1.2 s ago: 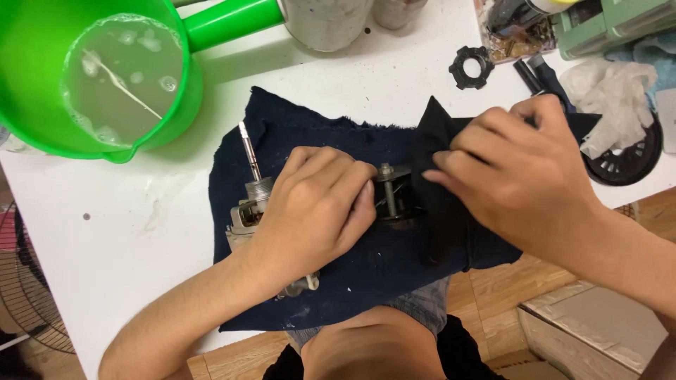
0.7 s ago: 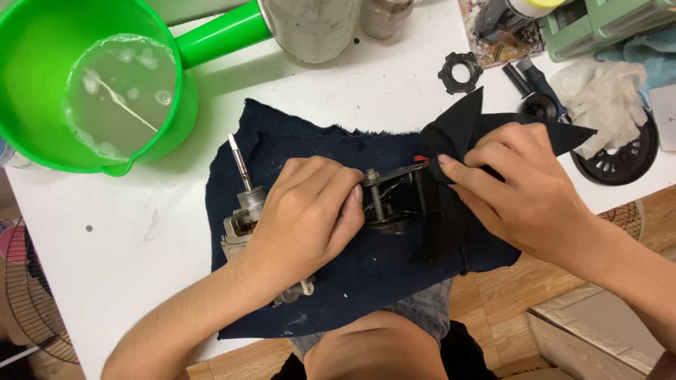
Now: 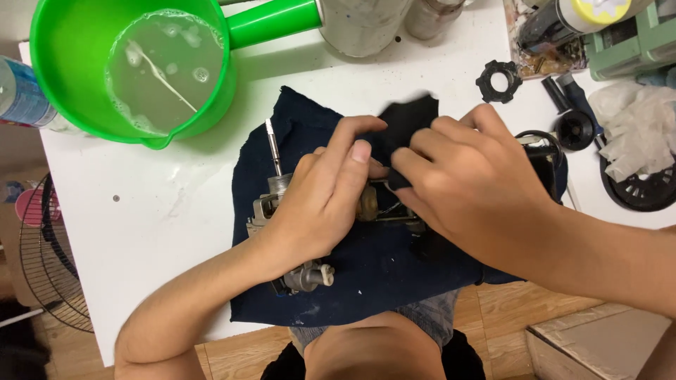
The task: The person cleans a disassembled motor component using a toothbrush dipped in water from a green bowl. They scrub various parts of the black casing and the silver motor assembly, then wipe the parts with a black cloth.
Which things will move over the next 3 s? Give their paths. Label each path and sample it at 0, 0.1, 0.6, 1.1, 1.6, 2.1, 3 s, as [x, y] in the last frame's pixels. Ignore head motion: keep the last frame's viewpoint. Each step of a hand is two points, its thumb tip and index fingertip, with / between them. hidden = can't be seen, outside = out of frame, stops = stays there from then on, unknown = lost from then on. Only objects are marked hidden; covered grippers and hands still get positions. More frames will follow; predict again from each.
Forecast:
black wiping cloth: [412, 132] [402, 130] [409, 142] [484, 167] [426, 151] [426, 147] [393, 113]
left hand: [365, 148]/[387, 132] [366, 150]/[386, 130] [374, 160]/[385, 146] [379, 155]/[392, 145] [387, 161]/[394, 147] [385, 163]/[394, 146] [344, 132]/[361, 111]
right hand: [403, 184]/[415, 173] [399, 180]/[414, 176] [426, 181]/[421, 172] [519, 163]/[505, 127] [434, 183]/[428, 163] [439, 158]/[446, 174] [392, 175]/[390, 177]

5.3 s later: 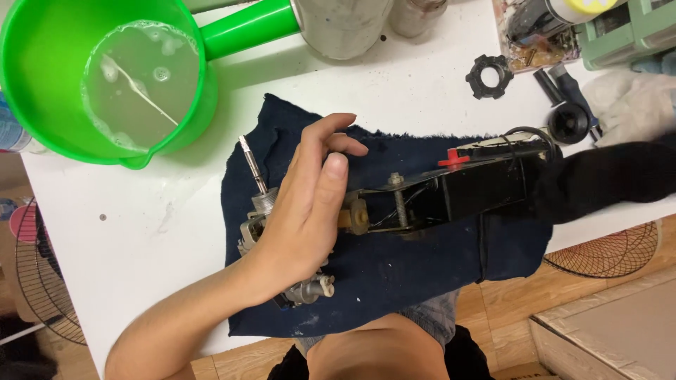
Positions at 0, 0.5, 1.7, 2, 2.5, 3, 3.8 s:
black wiping cloth: hidden [483, 159] [415, 178] [418, 178] [432, 188] [422, 182] [428, 181]
left hand: [336, 162]/[351, 122] [340, 161]/[354, 121] [388, 186]/[383, 139] [399, 199]/[384, 158] [399, 200]/[383, 156] [403, 201]/[391, 155] [395, 190]/[383, 136]

